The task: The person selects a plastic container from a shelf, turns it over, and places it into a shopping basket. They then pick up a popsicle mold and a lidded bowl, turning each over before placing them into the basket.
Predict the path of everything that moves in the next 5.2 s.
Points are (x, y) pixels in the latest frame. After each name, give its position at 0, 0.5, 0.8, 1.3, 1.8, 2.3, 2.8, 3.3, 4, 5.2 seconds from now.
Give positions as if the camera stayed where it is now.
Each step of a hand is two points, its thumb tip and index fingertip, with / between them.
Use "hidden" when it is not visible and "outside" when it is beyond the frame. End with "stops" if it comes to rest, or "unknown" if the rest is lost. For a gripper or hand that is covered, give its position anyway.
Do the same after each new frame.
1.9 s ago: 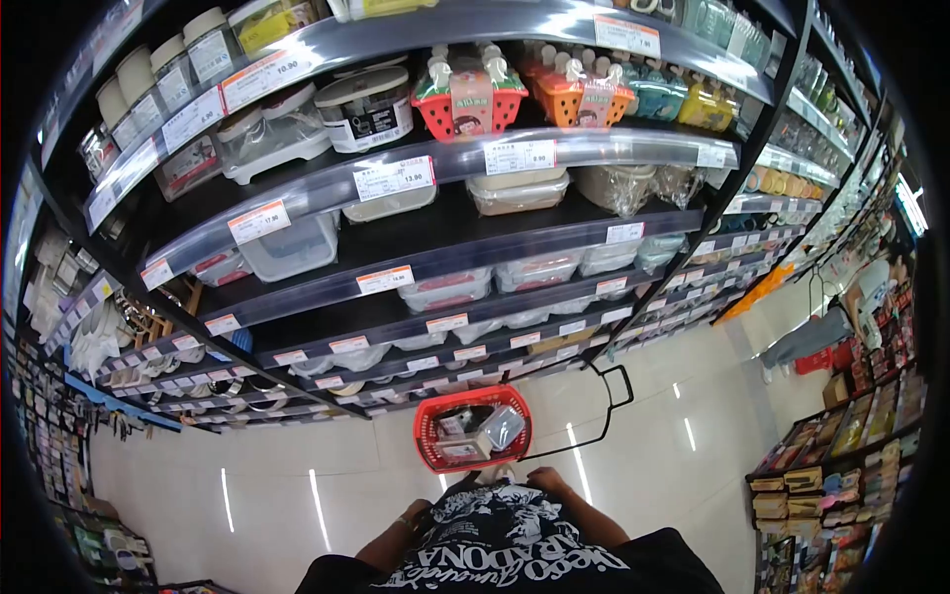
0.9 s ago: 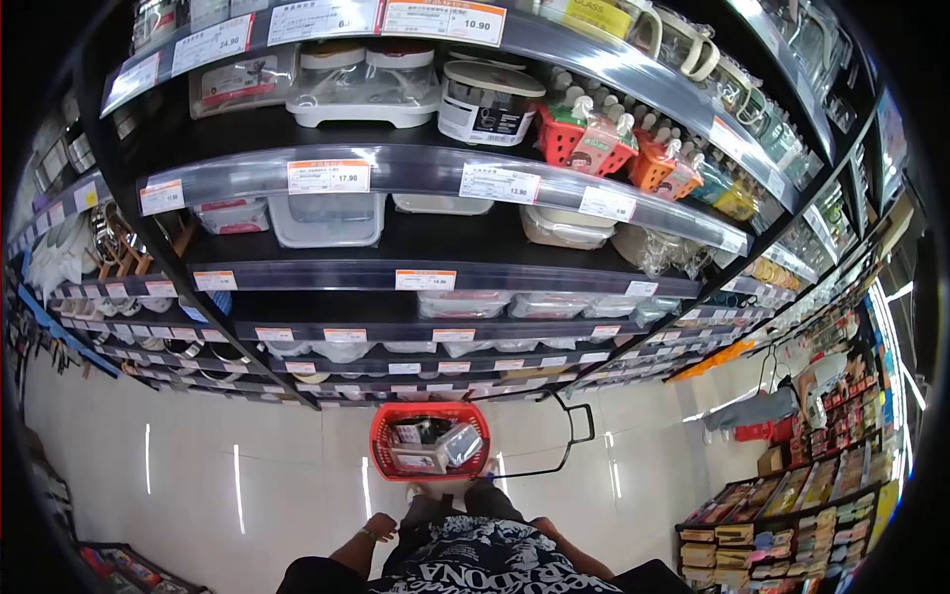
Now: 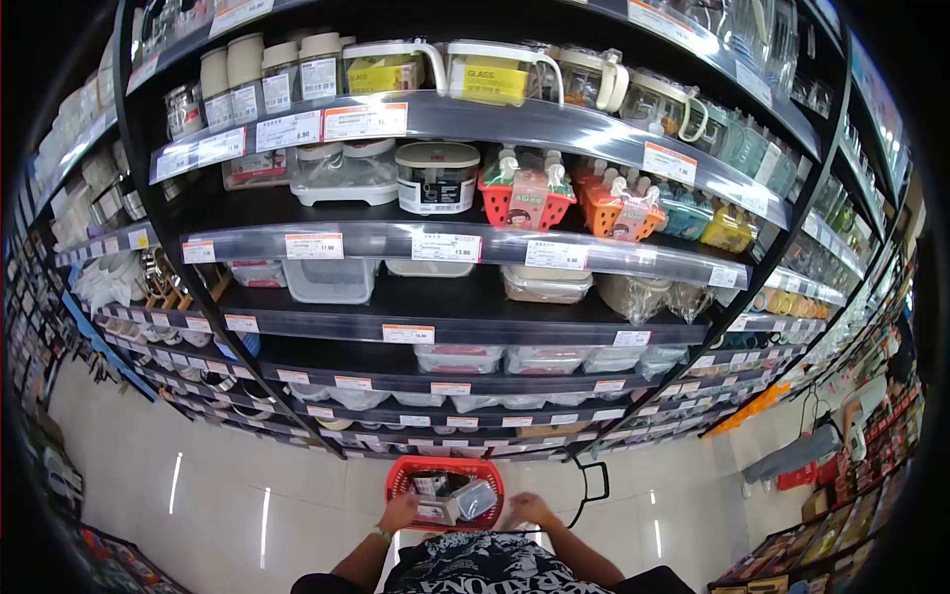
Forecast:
red and green basket-shaped popsicle mold: (527, 196) (527, 196) (526, 197) (517, 207) (564, 213) (504, 499) (464, 465) (449, 494) (453, 486) (465, 496)
left hand: (415, 502)/(417, 502) (468, 228)/(474, 205) (497, 215)/(487, 171) (464, 217)/(465, 179) (461, 223)/(461, 191) (455, 388)/(462, 371) (399, 463)/(406, 448) (415, 476)/(418, 457) (433, 475)/(430, 447) (451, 488)/(445, 460)
right hand: (515, 506)/(510, 500) (553, 254)/(570, 219) (537, 223)/(564, 177) (513, 226)/(558, 177) (545, 245)/(587, 197) (508, 506)/(524, 480) (475, 479)/(484, 439) (457, 503)/(465, 470) (479, 478)/(480, 456) (492, 485)/(487, 472)

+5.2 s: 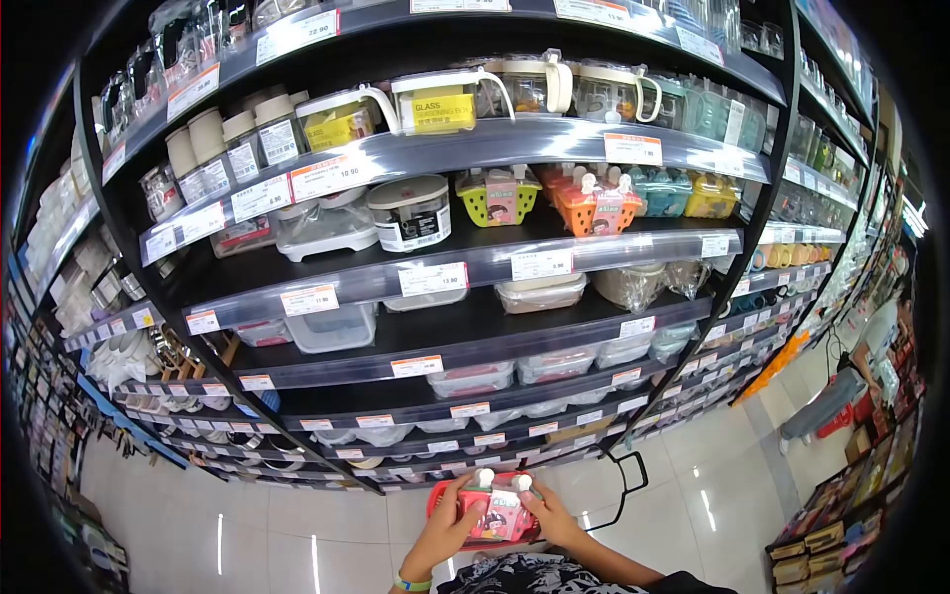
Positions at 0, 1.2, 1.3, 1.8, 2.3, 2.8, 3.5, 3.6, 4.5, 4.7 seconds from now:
left hand: (481, 506)/(472, 480) (487, 505)/(476, 477) (489, 507)/(479, 478) (491, 507)/(483, 478) (494, 507)/(483, 478) (489, 502)/(481, 475) (486, 497)/(479, 468) (484, 497)/(477, 469) (479, 494)/(486, 485) (480, 497)/(493, 482)
right hand: (522, 496)/(517, 485) (527, 494)/(521, 483) (529, 497)/(523, 486) (531, 498)/(526, 485) (533, 497)/(528, 486) (528, 495)/(525, 484) (526, 490)/(520, 479) (524, 490)/(520, 477) (530, 517)/(514, 495) (521, 521)/(506, 500)

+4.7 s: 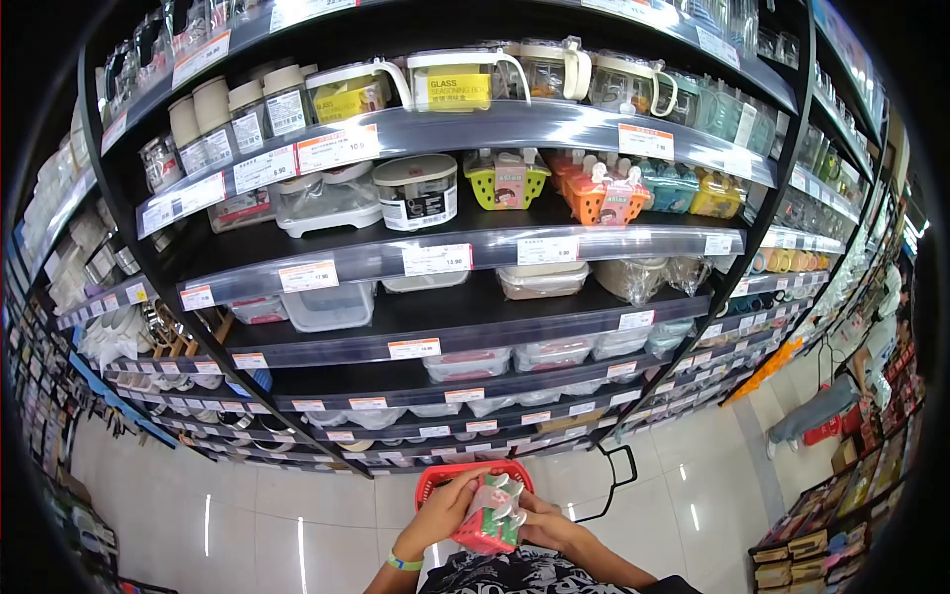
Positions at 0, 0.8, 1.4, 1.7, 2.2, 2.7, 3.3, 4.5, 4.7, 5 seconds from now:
red and green basket-shaped popsicle mold: (491, 517) (501, 509) (501, 492) (496, 502) (500, 504) (510, 495) (530, 496) (507, 496) stops
left hand: (476, 484)/(489, 469) (486, 491)/(496, 473) (488, 495)/(491, 466) (471, 483)/(479, 462) (476, 485)/(481, 465) (490, 481)/(493, 460) (516, 484)/(519, 462) (488, 488)/(490, 466) stops
right hand: (515, 510)/(500, 488) (530, 491)/(498, 487) (543, 480)/(515, 483) (528, 493)/(505, 487) (532, 495)/(509, 489) (538, 486)/(517, 482) (555, 488)/(533, 483) (531, 485)/(508, 482) (527, 491)/(505, 487) (528, 493)/(506, 487)

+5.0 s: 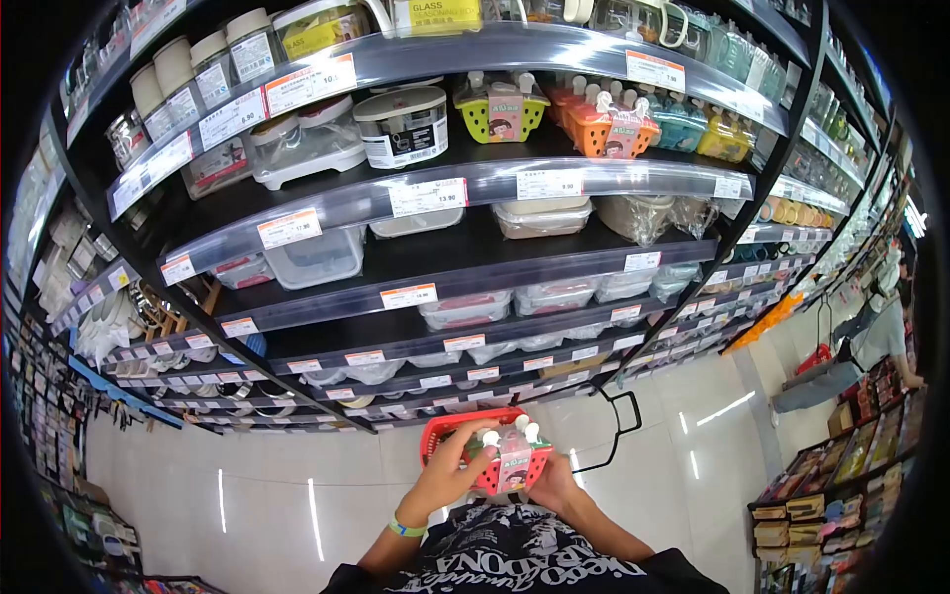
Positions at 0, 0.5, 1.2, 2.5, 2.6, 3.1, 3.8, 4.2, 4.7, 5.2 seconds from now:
red and green basket-shaped popsicle mold: (511, 459) (516, 452) (522, 461) (508, 462) (509, 464) (512, 481) (507, 505) (508, 508) (480, 471) (443, 446)
left hand: (494, 452)/(496, 425) (494, 452)/(498, 423) (506, 457)/(510, 431) (482, 460)/(484, 431) (483, 459)/(481, 426) (489, 494)/(487, 454) (493, 512)/(479, 490) (491, 510)/(473, 486) (456, 564)/(439, 558) (453, 576)/(449, 573)
right hand: (536, 447)/(513, 441) (538, 441)/(514, 436) (545, 449)/(521, 445) (524, 447)/(500, 443) (524, 448)/(500, 443) (520, 469)/(511, 464) (504, 503)/(499, 481) (503, 500)/(498, 486) (473, 468)/(479, 450) (505, 487)/(508, 484)

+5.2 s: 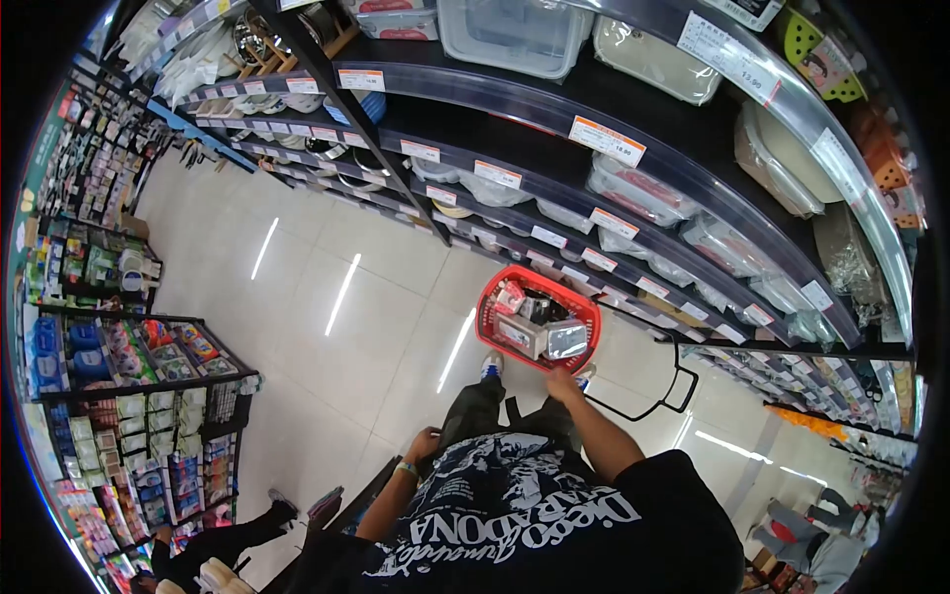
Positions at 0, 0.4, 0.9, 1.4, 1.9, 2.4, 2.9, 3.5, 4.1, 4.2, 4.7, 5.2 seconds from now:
orange basket-shaped popsicle mold: (895, 178) (895, 178) (895, 178) (895, 178) (895, 178) (892, 175) (886, 255) (754, 418) (731, 406) (725, 403) (699, 414) (690, 426)
left hand: (440, 439)/(439, 432) (461, 410)/(459, 406) (477, 394)/(478, 393) (552, 340)/(557, 333) (838, 285)/(846, 242) unknown
right hand: (544, 383)/(548, 380) (572, 408)/(572, 404) (579, 420)/(579, 420) (652, 376)/(651, 369) (865, 322)/(872, 305) unknown

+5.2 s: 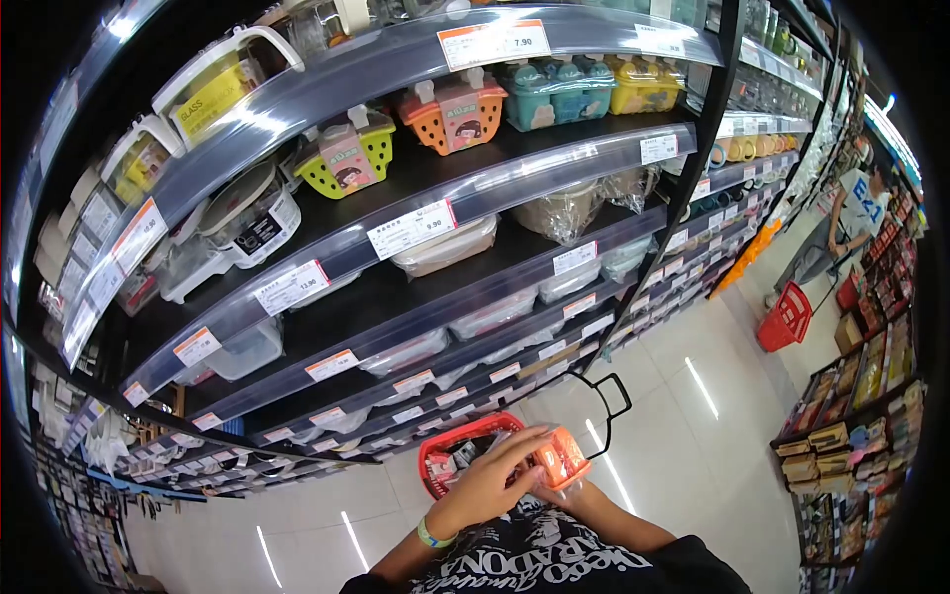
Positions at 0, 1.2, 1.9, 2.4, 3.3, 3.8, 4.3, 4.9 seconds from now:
orange basket-shaped popsicle mold: (558, 460) (532, 479) (521, 500) (477, 474) (495, 465) (498, 467) (490, 461) (491, 460)
left hand: (537, 471)/(549, 433) (512, 491)/(515, 458) (518, 527)/(523, 476) (484, 494)/(463, 454) (480, 475)/(465, 444) (474, 488)/(477, 453) (458, 479)/(463, 453) (463, 475)/(460, 457)
right hand: (523, 462)/(518, 456) (508, 475)/(494, 471) (507, 472)/(485, 475) (515, 457)/(484, 467) (530, 457)/(502, 459) (529, 454)/(504, 454) (529, 459)/(499, 460) (517, 489)/(494, 458)

